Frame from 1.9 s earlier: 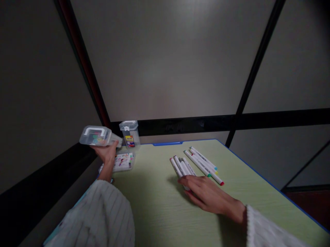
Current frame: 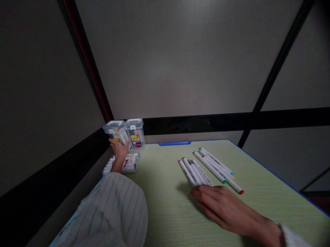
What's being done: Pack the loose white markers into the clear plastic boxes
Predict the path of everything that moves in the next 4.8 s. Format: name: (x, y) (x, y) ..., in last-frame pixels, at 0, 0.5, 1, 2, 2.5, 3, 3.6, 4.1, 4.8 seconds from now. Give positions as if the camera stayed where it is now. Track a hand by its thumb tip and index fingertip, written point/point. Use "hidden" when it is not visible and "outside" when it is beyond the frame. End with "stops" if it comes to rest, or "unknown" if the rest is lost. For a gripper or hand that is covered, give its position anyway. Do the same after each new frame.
empty clear plastic box: (136, 134) (136, 134) (136, 134) (136, 134) (137, 133) (137, 133) (137, 133) (137, 133) (145, 135)
left hand: (129, 142)/(111, 138) (128, 143)/(114, 138) (127, 143)/(116, 136) (145, 141)/(139, 132) (143, 141)/(133, 134) unknown

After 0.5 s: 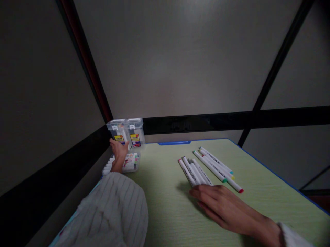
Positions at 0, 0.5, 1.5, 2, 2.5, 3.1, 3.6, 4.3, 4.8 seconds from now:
empty clear plastic box: (136, 133) (136, 133) (136, 133) (136, 133) (136, 133) (136, 133) (137, 132) (145, 135) (149, 140)
left hand: (128, 142)/(113, 138) (127, 142)/(116, 136) (144, 140)/(138, 131) (143, 141)/(133, 134) unknown

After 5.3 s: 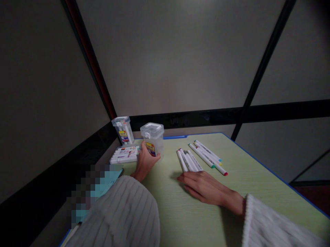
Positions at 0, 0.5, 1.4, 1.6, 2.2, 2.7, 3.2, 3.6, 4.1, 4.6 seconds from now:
empty clear plastic box: (153, 140) (157, 147) (163, 159) (165, 163) (170, 169) (171, 171) (169, 164) (171, 165) stops
left hand: (158, 153)/(147, 141) (161, 164)/(150, 147) unknown
right hand: (186, 187)/(177, 184) (189, 179)/(185, 180) (188, 175)/(183, 167) (188, 174)/(183, 162) (187, 174)/(182, 160) (185, 184)/(180, 164) (186, 184)/(185, 166) (183, 191)/(181, 161) (179, 197)/(178, 161) (180, 195)/(180, 159)

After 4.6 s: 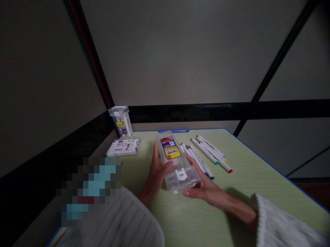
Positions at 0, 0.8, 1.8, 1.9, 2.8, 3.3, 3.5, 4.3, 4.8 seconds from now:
right hand: (186, 193)/(183, 153) (190, 184)/(183, 156) (190, 183)/(185, 155) (190, 183)/(185, 155) (191, 183)/(185, 156) (191, 184)/(186, 157) (191, 182)/(186, 157) (190, 180)/(184, 155) (189, 179)/(184, 155)

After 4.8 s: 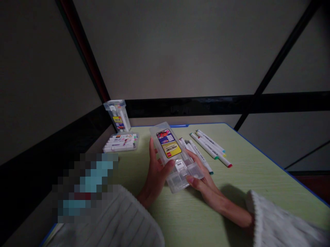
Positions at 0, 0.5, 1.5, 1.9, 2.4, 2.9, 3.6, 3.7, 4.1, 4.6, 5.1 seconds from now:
empty clear plastic box: (174, 156) (174, 156) (167, 158) (166, 159) (166, 160) (166, 160) (166, 160) (166, 160) (166, 160) (167, 158) (169, 152)
left hand: (173, 159)/(152, 138) (173, 158)/(152, 139) (161, 148)/(148, 137) (160, 147)/(149, 138) (160, 148)/(151, 138) (160, 148)/(152, 139) (161, 147)/(154, 139) (161, 147)/(155, 140) (161, 146)/(155, 140) (159, 145)/(156, 140) (158, 144)/(167, 144)
right hand: (188, 176)/(183, 150) (187, 177)/(182, 151) (180, 188)/(177, 154) (180, 200)/(179, 156) (181, 202)/(179, 155) (181, 200)/(179, 156) (181, 202)/(179, 155) (181, 201)/(179, 155) (180, 200)/(179, 155) (180, 198)/(180, 155) (180, 187)/(181, 155)

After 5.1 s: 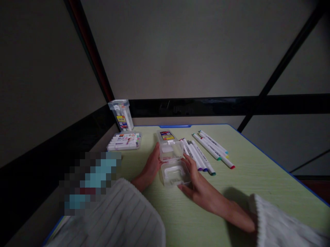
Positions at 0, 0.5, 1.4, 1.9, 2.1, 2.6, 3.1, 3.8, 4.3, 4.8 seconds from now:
white marker with pink ends: (187, 152) (187, 152) (187, 152) (187, 152) (187, 152) (187, 154) (187, 154) (187, 141) (176, 148) (172, 150)
left hand: (160, 144)/(170, 143) (167, 150)/(169, 144) (166, 156)/(162, 142) (165, 155)/(159, 142) (164, 155)/(159, 143) (162, 152)/(156, 144) (162, 154)/(159, 145) (170, 158)/(166, 149) (177, 155)/(169, 141) (176, 153)/(174, 149)
right hand: (181, 186)/(183, 155) (184, 176)/(184, 151) (184, 179)/(181, 154) (196, 165)/(191, 160) (193, 163)/(194, 162) (190, 165)/(194, 168) (190, 162)/(193, 169) (192, 160)/(194, 168) (188, 167)/(189, 174) (187, 170)/(188, 175)

